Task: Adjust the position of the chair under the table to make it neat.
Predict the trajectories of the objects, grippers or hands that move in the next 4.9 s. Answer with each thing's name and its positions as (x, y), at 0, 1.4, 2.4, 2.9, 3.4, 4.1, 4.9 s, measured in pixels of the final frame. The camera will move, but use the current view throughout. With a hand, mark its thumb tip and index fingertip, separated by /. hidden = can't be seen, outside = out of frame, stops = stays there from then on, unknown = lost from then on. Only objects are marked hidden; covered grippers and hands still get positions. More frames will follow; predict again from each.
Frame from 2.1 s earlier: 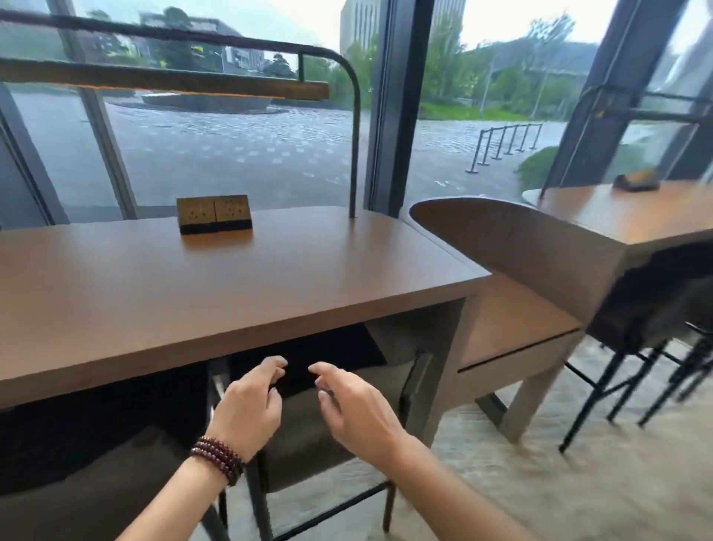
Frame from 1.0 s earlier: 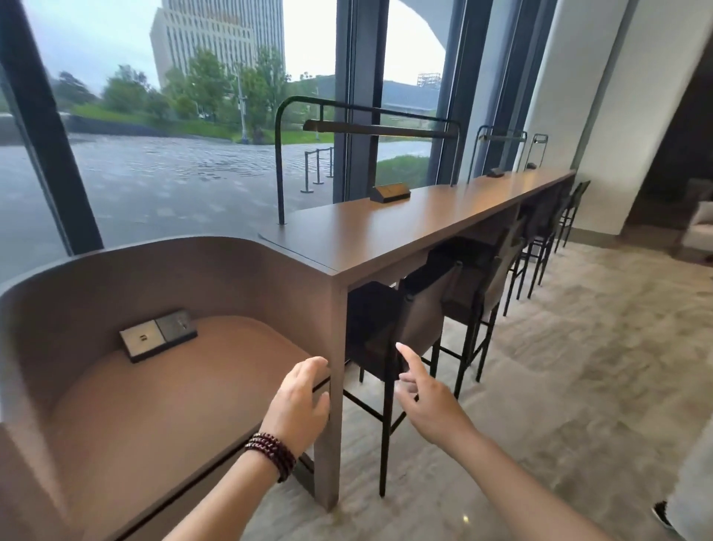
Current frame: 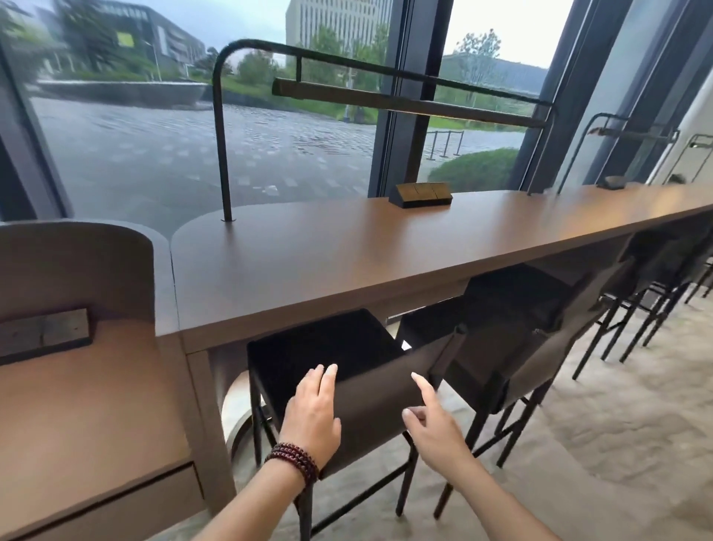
dark bar chair: (345, 396) (352, 391) (391, 357) stops
dark bar chair: (496, 355) (496, 355) (496, 355) (507, 348) (488, 358) (469, 340) (471, 350)
left hand: (338, 407)/(333, 356) (306, 395)/(313, 378) (548, 344)/(544, 330) (545, 339)/(537, 325) (535, 343)/(524, 342) (494, 306)/(486, 309) (504, 328)/(497, 330)
right hand: (406, 407)/(411, 369) (402, 355)/(424, 351) (584, 329)/(579, 324) (599, 317)/(605, 319) (571, 312)/(572, 319) (549, 298)/(547, 296) (563, 305)/(557, 309)

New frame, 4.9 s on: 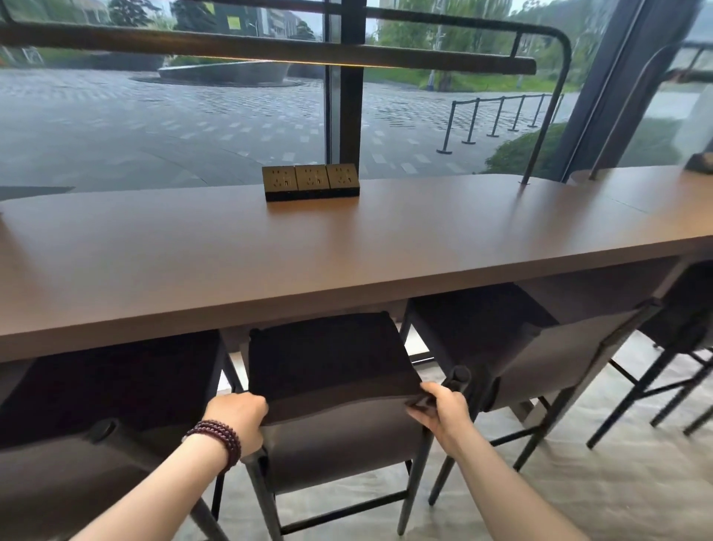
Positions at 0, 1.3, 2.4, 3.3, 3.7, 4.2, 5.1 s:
dark bar chair: (334, 409) (326, 389) (326, 389) (326, 389) (326, 389) (326, 389) hidden
dark bar chair: (521, 351) (521, 351) (513, 352) (521, 358) (520, 360) (514, 357) (434, 339)
left hand: (245, 426)/(254, 420) (537, 351)/(547, 343) (530, 335)/(528, 336) (553, 347)/(544, 350) (592, 349)/(567, 330) (545, 346)/(527, 337) outside
right hand: (418, 389)/(419, 389) (646, 366)/(629, 382) (629, 306)/(645, 307) (650, 315)/(664, 321) (644, 316)/(642, 320) (640, 315)/(639, 315) outside

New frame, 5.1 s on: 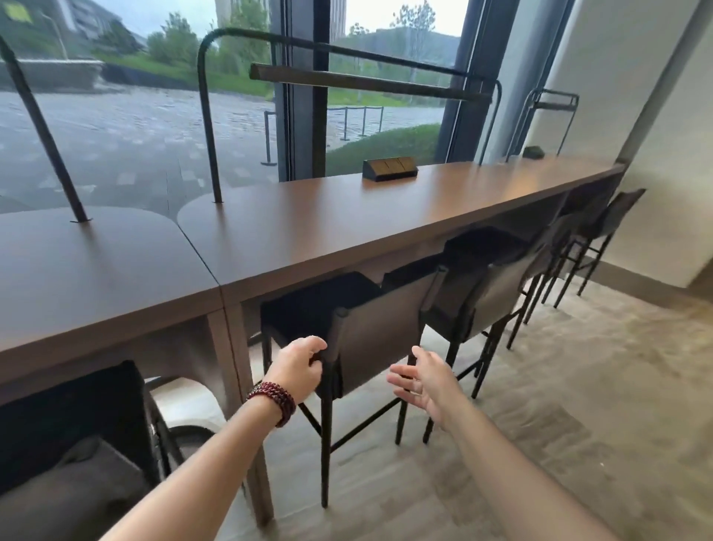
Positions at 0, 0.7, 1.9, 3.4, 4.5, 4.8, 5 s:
dark bar chair: (354, 332) (357, 332) (361, 299) stops
dark bar chair: (466, 299) (466, 299) (466, 299) (473, 276) (497, 262) (497, 258) (503, 254)
left hand: (317, 359)/(327, 343) (340, 318)/(345, 319) (451, 261)/(451, 256) (467, 267)/(461, 266) (536, 250)/(527, 243) (525, 251)/(518, 248) (528, 248)/(521, 245)
right hand: (413, 348)/(405, 353) (436, 277)/(443, 277) (505, 237)/(502, 233) (521, 242)/(520, 243) (588, 235)/(582, 242) (584, 238)/(580, 243) (578, 234)/(575, 239)

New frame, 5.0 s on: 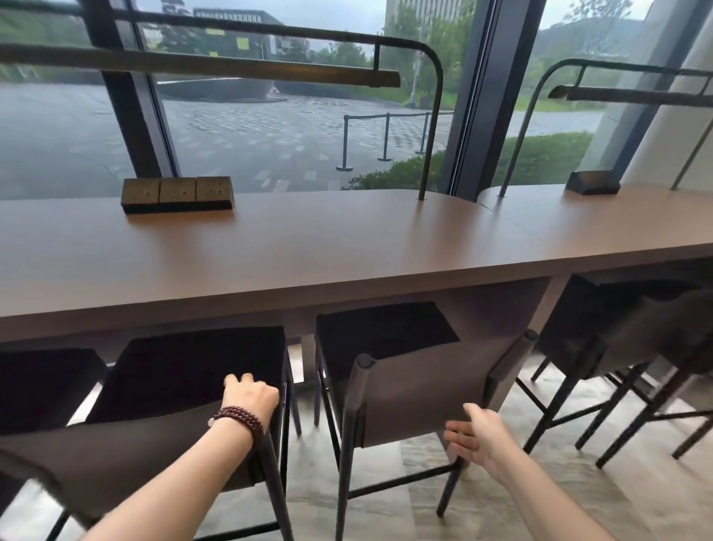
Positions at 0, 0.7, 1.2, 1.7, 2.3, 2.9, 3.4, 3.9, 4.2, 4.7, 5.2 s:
dark bar chair: (165, 415) (230, 407) (230, 407) (230, 407) (230, 407) hidden hidden hidden hidden hidden hidden
dark bar chair: (407, 377) (408, 376) (404, 383) (398, 389) (390, 372) stops
dark bar chair: (618, 329) (618, 329) (618, 329) (618, 329) (618, 329) (618, 329) (621, 327) (599, 331) (597, 334) (599, 347) (599, 348)
left hand: (242, 416)/(261, 398) (375, 377)/(377, 355) (367, 370)/(372, 360) (372, 383)/(374, 371) (544, 362)/(560, 348) (712, 334)/outside (669, 305)/(658, 285) (640, 312)/(633, 313) (642, 314)/(635, 313) (645, 326)/(632, 324) (677, 314)/(669, 317)
right hand: (465, 406)/(461, 412) (525, 352)/(510, 326) (546, 353)/(523, 336) (553, 363)/(527, 347) (667, 364)/(655, 343) outside outside outside outside outside outside

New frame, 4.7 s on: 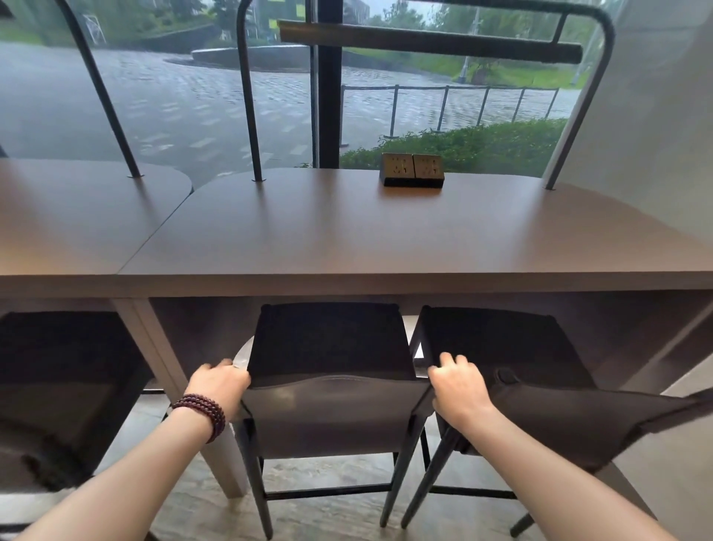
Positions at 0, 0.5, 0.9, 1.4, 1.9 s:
dark bar chair: (332, 390) (334, 391) (309, 387) stops
left hand: (226, 384)/(244, 377) (269, 375)/(286, 375) (465, 354)/(470, 340) (502, 397)/(502, 376) (516, 382)/(511, 371)
right hand: (456, 441)/(450, 412) (451, 387)/(436, 355) (550, 364)/(533, 342) (701, 419)/(665, 382) outside/(696, 404)

